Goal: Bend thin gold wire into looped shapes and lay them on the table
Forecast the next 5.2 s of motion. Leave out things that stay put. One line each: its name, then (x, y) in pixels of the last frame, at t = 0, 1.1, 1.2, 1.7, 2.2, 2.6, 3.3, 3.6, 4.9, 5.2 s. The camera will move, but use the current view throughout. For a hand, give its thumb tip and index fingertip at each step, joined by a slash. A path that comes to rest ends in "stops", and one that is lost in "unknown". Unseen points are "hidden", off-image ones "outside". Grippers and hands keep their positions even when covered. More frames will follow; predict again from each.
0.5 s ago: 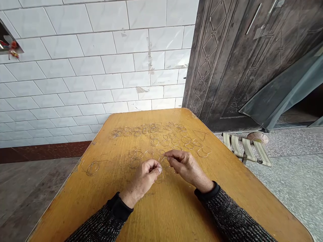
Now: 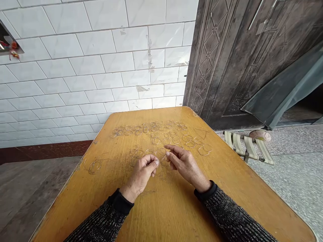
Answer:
left hand: (159, 162)/(158, 166) (159, 161)/(157, 163) (159, 160)/(157, 163) (160, 162)/(158, 165) (160, 160)/(157, 162) (164, 169)/(163, 172) (157, 157)/(156, 159) (156, 156)/(158, 154) (148, 160)/(146, 160) (149, 159)/(146, 163)
right hand: (168, 153)/(163, 150) (159, 162)/(160, 166) (159, 161)/(162, 167) (162, 159)/(165, 157) (162, 158)/(162, 156) (167, 155)/(168, 161) (159, 161)/(162, 166) (162, 157)/(165, 164) (166, 154)/(168, 162) (165, 155)/(168, 162)

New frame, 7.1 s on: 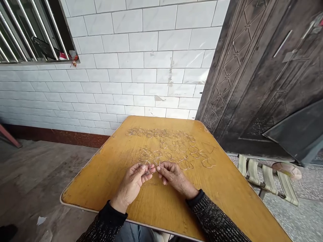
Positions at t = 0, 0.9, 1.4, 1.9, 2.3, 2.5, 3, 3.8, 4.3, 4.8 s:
loose coil of gold wire: (148, 166) (151, 171) (139, 168) (144, 176) (127, 160) (116, 157) (116, 167) (112, 155) (109, 156) (111, 160)
left hand: (146, 167)/(148, 169) (151, 176)/(155, 175) (134, 163)/(139, 166) (141, 168)/(147, 172) (126, 161)/(131, 159) (121, 160)/(122, 156) (115, 167)/(120, 158) (115, 151)/(116, 151) (111, 150)/(110, 150) (114, 150)/(115, 149)
right hand: (156, 167)/(160, 176) (156, 166)/(158, 174) (162, 160)/(164, 170) (171, 155)/(170, 162) (170, 155)/(170, 162) (170, 155)/(170, 164) (168, 158)/(169, 166) stops

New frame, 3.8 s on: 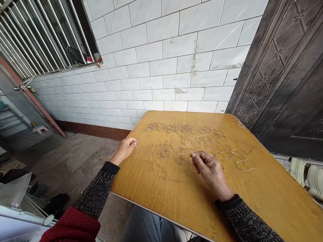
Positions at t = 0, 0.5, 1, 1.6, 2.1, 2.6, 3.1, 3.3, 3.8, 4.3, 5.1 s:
thin gold wire loop: (182, 159) (182, 159) (182, 158) (183, 158) (190, 153) (188, 152) (189, 149) (190, 151) (192, 152) (191, 152) (188, 154)
loose coil of gold wire: (134, 147) (131, 149) (133, 152) (139, 152) stops
left hand: (136, 144)/(138, 144) (133, 143)/(132, 142) (136, 143)/(137, 142) (149, 148)/(153, 148) (185, 150)/(188, 154) (179, 146)/(181, 149) (180, 146)/(181, 147) (183, 150)/(184, 152) (184, 150)/(183, 148) (182, 149)/(181, 147) (185, 152)/(185, 152)
right hand: (192, 154)/(194, 164) (192, 154)/(194, 165) (191, 155)/(193, 164) (189, 154)/(192, 165) (193, 150)/(196, 160) (195, 151)/(195, 154) (201, 148)/(198, 149) (202, 147)/(200, 150) (203, 148)/(202, 147) (201, 150)/(200, 149) (191, 155)/(188, 157)

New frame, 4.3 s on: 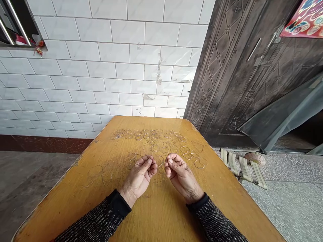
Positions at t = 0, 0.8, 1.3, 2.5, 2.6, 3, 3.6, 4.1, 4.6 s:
thin gold wire loop: (160, 163) (158, 166) (158, 168) (158, 169) (158, 169) (158, 169) (157, 166) (153, 166) (154, 167)
left hand: (152, 161)/(151, 159) (155, 164)/(155, 164) (158, 166)/(160, 167) (158, 170)/(159, 176) (159, 171)/(159, 176) (160, 170)/(160, 174) (153, 164)/(151, 167) (150, 160)/(150, 163) (153, 163)/(151, 166)
right hand: (170, 161)/(169, 160) (161, 167)/(158, 169) (161, 169)/(156, 171) (162, 168)/(157, 174) (162, 168)/(158, 173) (162, 167)/(158, 172) (164, 165)/(160, 165) (155, 170)/(155, 168) (155, 167)/(157, 177)

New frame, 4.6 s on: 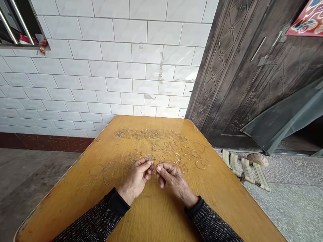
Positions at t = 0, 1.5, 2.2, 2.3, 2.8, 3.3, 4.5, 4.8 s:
thin gold wire loop: (155, 167) (160, 166) (160, 173) (159, 176) (161, 161) (158, 162) (153, 160) (154, 161)
left hand: (154, 163)/(152, 165) (157, 172)/(154, 172) (156, 181)/(158, 188) (155, 182)/(157, 188) (149, 158)/(150, 159) (155, 161)/(153, 161) (157, 166)/(156, 171) (156, 169)/(155, 174)
right hand: (157, 167)/(158, 177) (169, 166)/(164, 162) (168, 162)/(162, 164) (163, 169)/(158, 172) (177, 154)/(172, 154) (166, 160)/(162, 158) (165, 165)/(159, 162) (165, 170)/(157, 168)

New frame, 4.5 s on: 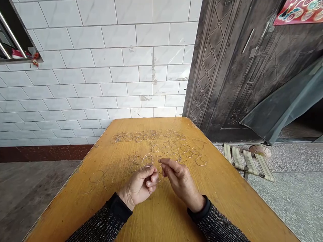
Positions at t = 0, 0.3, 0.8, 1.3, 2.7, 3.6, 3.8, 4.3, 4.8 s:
thin gold wire loop: (151, 162) (152, 163) (158, 168) (154, 169) (158, 173) (162, 175) (161, 173) (157, 174) (157, 174)
left hand: (154, 167)/(154, 172) (154, 170)/(154, 176) (159, 169)/(158, 180) (150, 162)/(153, 168) (159, 170)/(157, 178) (158, 177)/(157, 176) (158, 176)/(157, 173) (154, 165)/(154, 170) (154, 165)/(152, 170)
right hand: (163, 166)/(157, 164) (163, 171)/(156, 170) (164, 171)/(159, 172) (156, 172)/(156, 169) (158, 168)/(160, 173) (161, 164)/(165, 173) (162, 164)/(164, 172) (158, 167)/(163, 176) (158, 167)/(162, 175)

